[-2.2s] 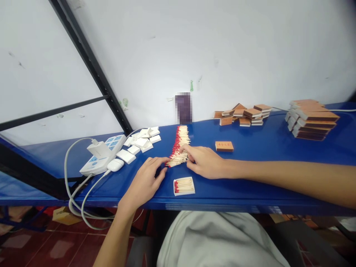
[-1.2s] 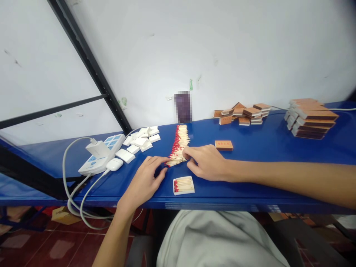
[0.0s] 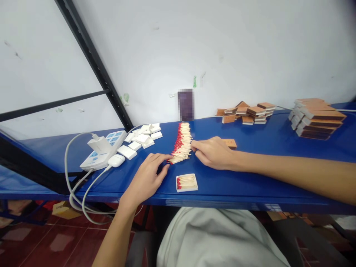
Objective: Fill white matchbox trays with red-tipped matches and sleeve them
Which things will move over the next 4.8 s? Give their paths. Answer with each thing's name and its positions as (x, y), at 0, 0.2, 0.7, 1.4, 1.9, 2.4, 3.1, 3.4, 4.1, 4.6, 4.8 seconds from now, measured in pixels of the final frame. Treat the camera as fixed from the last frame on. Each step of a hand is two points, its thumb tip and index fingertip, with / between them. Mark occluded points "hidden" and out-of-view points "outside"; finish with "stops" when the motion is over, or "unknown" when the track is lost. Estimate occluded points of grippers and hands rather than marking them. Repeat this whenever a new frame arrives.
left hand: (169, 164)/(176, 157) (169, 164)/(176, 158) (169, 164)/(175, 159) (176, 163)/(174, 159) (173, 163)/(175, 161) (174, 167)/(174, 165) (174, 169)/(175, 163) (174, 169)/(176, 163) (172, 167)/(175, 165) (172, 167)/(171, 168) (172, 166)/(171, 170)
right hand: (197, 151)/(196, 154) (196, 156)/(196, 161) (194, 160)/(193, 162) (192, 159)/(185, 159) (192, 159)/(184, 159) (191, 159)/(182, 160) (191, 164)/(182, 165) (191, 165)/(183, 167) (193, 161)/(183, 163) (193, 165)/(184, 170) (192, 167)/(177, 169)

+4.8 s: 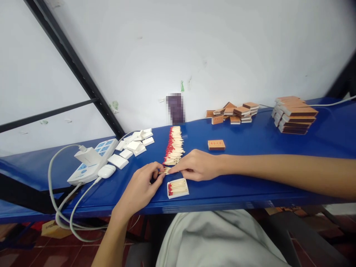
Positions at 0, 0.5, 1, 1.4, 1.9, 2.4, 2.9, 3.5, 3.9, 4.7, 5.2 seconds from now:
small bunch of red-tipped matches: (167, 171) (168, 171) (167, 180) stops
left hand: (163, 172)/(164, 177) (165, 176)/(165, 177) (159, 176)/(158, 179) (157, 180)/(158, 181) (163, 182)/(165, 180) (163, 180)/(165, 178) (164, 183)/(166, 174) stops

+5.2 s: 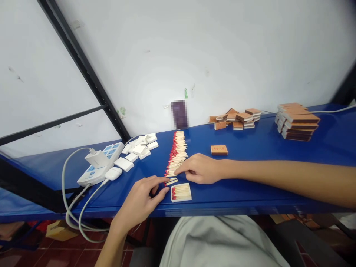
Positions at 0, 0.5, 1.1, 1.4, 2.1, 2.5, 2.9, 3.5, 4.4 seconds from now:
left hand: (168, 187)/(171, 180) (168, 188)/(171, 181) (167, 188)/(170, 177) (166, 187)/(166, 177) (159, 184)/(163, 177) (157, 184)/(166, 176) (157, 183)/(166, 177) (156, 183)/(166, 178) (158, 183)/(166, 182)

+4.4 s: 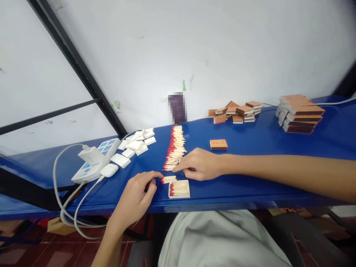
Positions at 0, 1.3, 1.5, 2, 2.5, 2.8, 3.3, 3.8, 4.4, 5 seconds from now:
left hand: (155, 180)/(164, 178) (156, 178)/(164, 170) (156, 178)/(164, 171) (157, 178)/(164, 169) (156, 178)/(164, 170) (156, 178)/(164, 171) (156, 179)/(164, 171) (156, 179)/(164, 173) (156, 180)/(164, 176) (157, 182)/(166, 178)

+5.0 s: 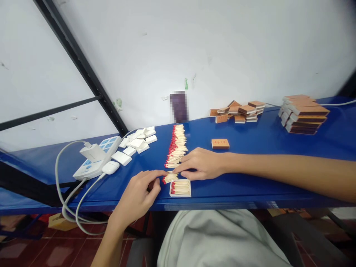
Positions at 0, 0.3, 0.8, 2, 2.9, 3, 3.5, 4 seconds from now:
left hand: (158, 180)/(167, 176) (159, 180)/(169, 178) (158, 181)/(169, 176) (160, 178)/(168, 171) (166, 178)/(167, 175) (166, 178)/(167, 176) (166, 179)/(167, 177) (169, 177)/(169, 176)
right hand: (183, 175)/(174, 175) (183, 176)/(174, 176) (182, 176)/(173, 177) (182, 179)/(174, 180) (186, 174)/(184, 171) (188, 174)/(184, 172) (181, 179)/(176, 173) (186, 199)/(171, 176)

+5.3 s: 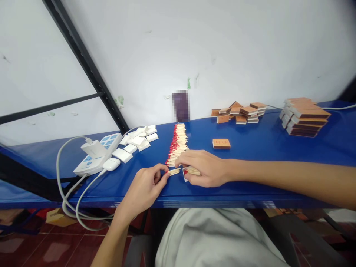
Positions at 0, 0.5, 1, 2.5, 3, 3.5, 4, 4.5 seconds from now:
white matchbox tray with matches: (192, 174) (192, 175) (193, 175) (192, 172) (189, 170) (188, 171) (187, 172) (185, 172)
small bunch of red-tipped matches: (174, 172) (173, 173) (173, 173) (174, 171) (176, 169) (183, 168) hidden hidden
left hand: (169, 173)/(169, 176) (169, 174)/(169, 177) (171, 174)/(173, 174) (173, 172)/(173, 179) (173, 171)/(173, 178) (181, 170)/(182, 173) (175, 170)/(179, 166) (170, 175)/(171, 180)
right hand: (188, 177)/(177, 172) (186, 183)/(179, 181) (185, 182)/(178, 182) (189, 178)/(173, 167) (189, 177)/(173, 165) (188, 178)/(178, 165) (188, 179)/(184, 170) (187, 177)/(178, 172)

